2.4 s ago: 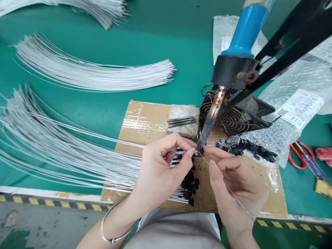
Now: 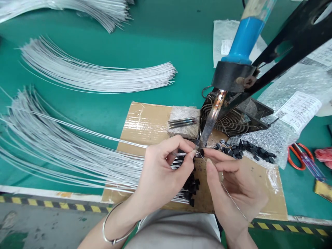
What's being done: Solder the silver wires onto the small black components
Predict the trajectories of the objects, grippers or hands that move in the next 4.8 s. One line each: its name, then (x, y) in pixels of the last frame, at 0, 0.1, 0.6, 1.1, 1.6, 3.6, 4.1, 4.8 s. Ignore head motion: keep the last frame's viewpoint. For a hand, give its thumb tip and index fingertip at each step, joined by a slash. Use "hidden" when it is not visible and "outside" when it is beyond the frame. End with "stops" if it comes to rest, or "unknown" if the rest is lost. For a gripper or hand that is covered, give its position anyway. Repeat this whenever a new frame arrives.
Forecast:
thin solder wire: (225, 188) (225, 188) (225, 188) (226, 188) (225, 188) hidden hidden (292, 199)
pair of silver wires: hidden hidden hidden hidden hidden hidden (129, 71) (99, 92)
right hand: (176, 162)/(179, 171) (175, 162)/(179, 171) (175, 163)/(178, 171) (174, 162)/(178, 170) (174, 162)/(177, 171) (226, 163)/(213, 169) (228, 163)/(217, 165) (240, 167)/(227, 162)

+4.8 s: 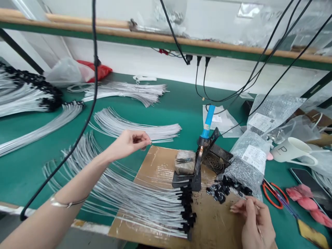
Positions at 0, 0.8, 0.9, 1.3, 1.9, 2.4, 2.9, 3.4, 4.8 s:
thin solder wire: (258, 225) (212, 227) (211, 225) (206, 219) (214, 200) (203, 208) (201, 205) (202, 203) (201, 200)
pair of silver wires: (127, 140) (131, 175) (131, 175) (134, 171) (127, 174) stops
left hand: (123, 141)/(117, 145) (135, 195)/(129, 205) (135, 194)/(129, 205) (148, 203)/(156, 203) (154, 193)/(153, 204) (157, 193)/(156, 204) (157, 193)/(156, 204) (158, 194)/(157, 205) (156, 193)/(158, 202)
right hand: (216, 197)/(213, 198) (159, 206)/(163, 221) (160, 206)/(165, 223) (161, 207)/(163, 222) (197, 192)/(175, 192) (165, 193)/(160, 193) (164, 193)/(161, 196) (165, 192)/(161, 197) (165, 191)/(161, 195)

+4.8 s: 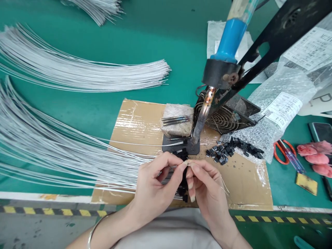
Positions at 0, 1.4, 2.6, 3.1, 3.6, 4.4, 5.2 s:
thin solder wire: (218, 178) (215, 179) (218, 182) (218, 181) (215, 180) (232, 189) (230, 184)
small black component: hidden hidden hidden hidden hidden (209, 153) (201, 165)
left hand: (150, 161)/(152, 171) (149, 161)/(152, 170) (149, 163)/(152, 171) (149, 164)/(151, 174) (149, 162)/(152, 172) (149, 161)/(152, 163) (147, 159)/(149, 164)
right hand: (162, 163)/(156, 167) (161, 161)/(158, 166) (162, 161)/(157, 166) (161, 163)/(158, 170) (163, 162)/(159, 165) (179, 151)/(177, 150) (172, 156)/(172, 162)

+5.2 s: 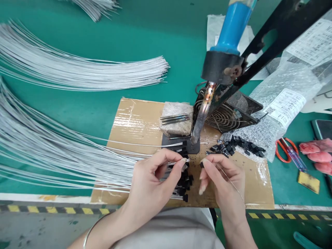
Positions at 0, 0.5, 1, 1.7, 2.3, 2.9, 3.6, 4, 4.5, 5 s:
thin solder wire: (232, 184) (224, 184) (221, 184) (217, 185) (216, 178) stops
pair of silver wires: (99, 144) (99, 144) (100, 143) (100, 139) (99, 136) (99, 134) stops
small black component: (202, 165) (192, 165) (191, 167) (191, 155) (190, 147) stops
left hand: (147, 159)/(149, 163) (151, 164)/(153, 171) (153, 164)/(155, 173) (153, 152)/(154, 158) (153, 147)/(154, 153) (154, 144)/(156, 150) (152, 143)/(155, 151) stops
right hand: (172, 156)/(172, 161) (164, 161)/(163, 161) (162, 161)/(161, 160) (179, 163)/(178, 176) (173, 156)/(177, 168) (172, 155)/(176, 166) (173, 155)/(179, 168) (174, 155)/(179, 168) (174, 155)/(176, 167) (172, 156)/(176, 167)

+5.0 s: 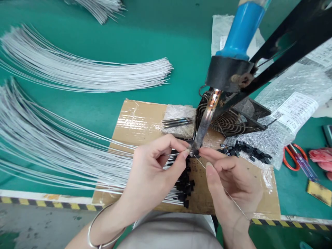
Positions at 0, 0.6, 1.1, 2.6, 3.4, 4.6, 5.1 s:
thin solder wire: (223, 188) (223, 191) (223, 193) (222, 193) (221, 195) (221, 196) (222, 198)
right hand: (175, 162)/(179, 175) (175, 162)/(179, 176) (172, 164)/(177, 176) (169, 166)/(174, 174) (169, 166)/(172, 174) (167, 165)/(171, 172) (167, 166)/(170, 172)

